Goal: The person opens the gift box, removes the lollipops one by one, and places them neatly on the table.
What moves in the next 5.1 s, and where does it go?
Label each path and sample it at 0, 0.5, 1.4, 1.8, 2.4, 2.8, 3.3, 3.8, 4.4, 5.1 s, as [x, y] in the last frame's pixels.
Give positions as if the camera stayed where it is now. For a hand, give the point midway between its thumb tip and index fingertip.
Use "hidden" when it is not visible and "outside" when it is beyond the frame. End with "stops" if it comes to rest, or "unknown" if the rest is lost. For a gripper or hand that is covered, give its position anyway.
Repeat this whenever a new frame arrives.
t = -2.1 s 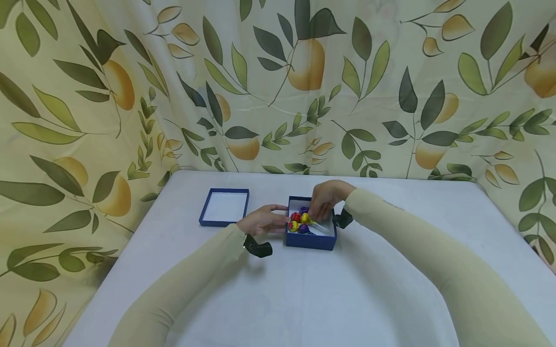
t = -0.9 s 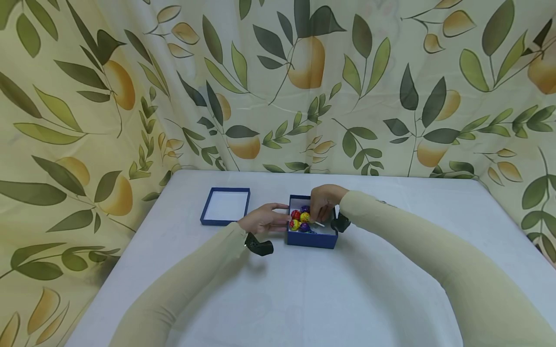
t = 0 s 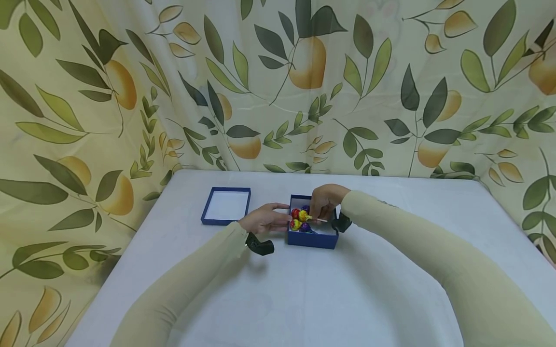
yellow lollipop: [304, 216] [305, 210] [319, 187] [343, 182] [381, 185] [395, 194] [400, 204] [399, 206] stops
right hand: [321, 218] [322, 214] [335, 197] [357, 192] [392, 196] [404, 203] [408, 213] [408, 214] stops

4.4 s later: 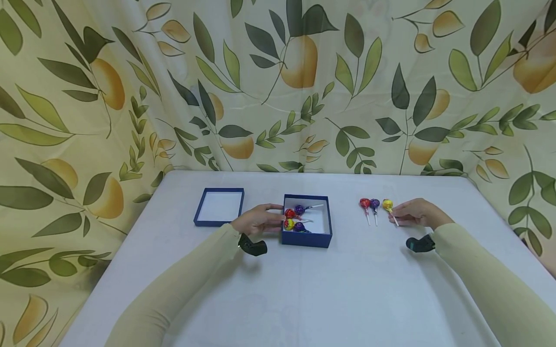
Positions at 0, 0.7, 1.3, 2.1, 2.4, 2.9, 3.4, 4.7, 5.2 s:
right hand: [398, 213] [399, 216] [400, 216] [398, 218] [398, 218] [397, 214] [397, 212] [402, 211] [405, 193]

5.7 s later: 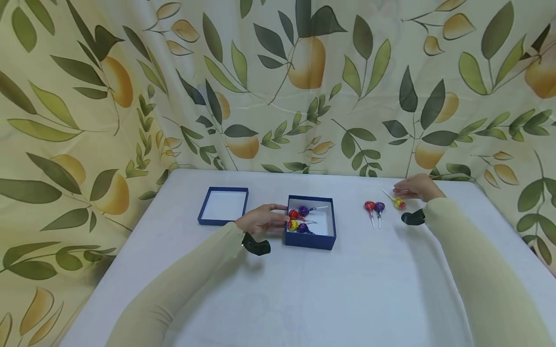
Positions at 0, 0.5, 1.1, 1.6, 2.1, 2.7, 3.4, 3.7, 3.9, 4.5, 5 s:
right hand: [402, 188] [396, 193] [397, 196] [415, 196] [421, 217] [403, 220] [407, 217] [406, 206] [399, 199] [348, 203] [322, 216]

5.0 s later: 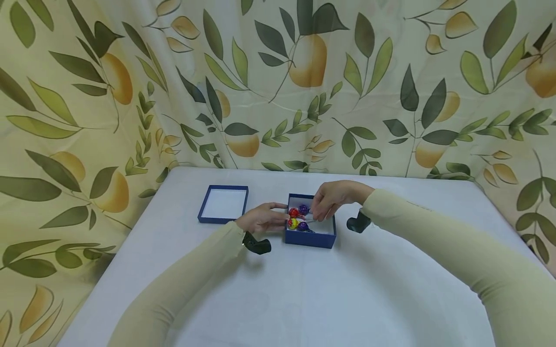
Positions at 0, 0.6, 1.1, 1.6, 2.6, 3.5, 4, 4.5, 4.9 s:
purple lollipop: [303, 227] [303, 227] [302, 226] [303, 226] [308, 225] [315, 207] [334, 184] [367, 172] [388, 174]
right hand: [323, 214] [318, 224] [316, 227] [317, 227] [320, 214] [332, 196] [353, 176] [391, 165] [413, 168]

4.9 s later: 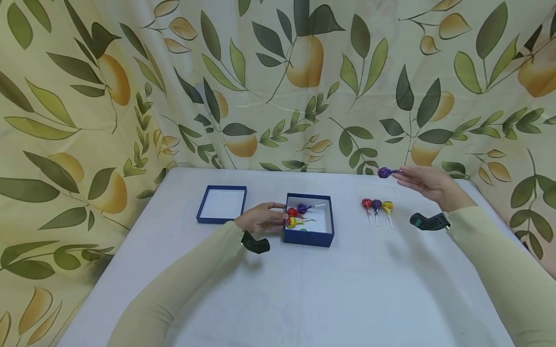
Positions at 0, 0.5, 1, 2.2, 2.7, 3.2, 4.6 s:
purple lollipop: [385, 173] [402, 186] [402, 200] [402, 209] stops
right hand: [409, 166] [425, 181] [426, 196] [418, 213] unknown

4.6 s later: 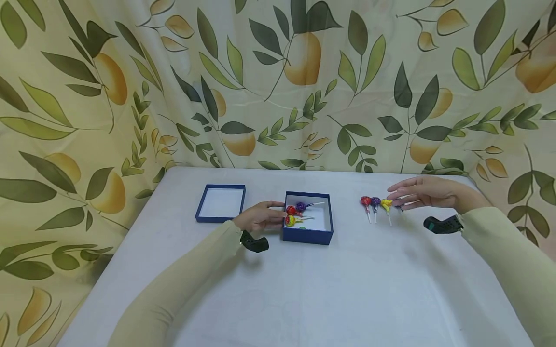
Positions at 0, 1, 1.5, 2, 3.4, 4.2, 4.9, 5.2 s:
green lollipop: [302, 227] [302, 227] [302, 227] [306, 228] [292, 226] stops
right hand: [402, 192] [324, 197] [312, 209] [308, 217] [309, 226] [307, 223] [309, 228] [309, 226]

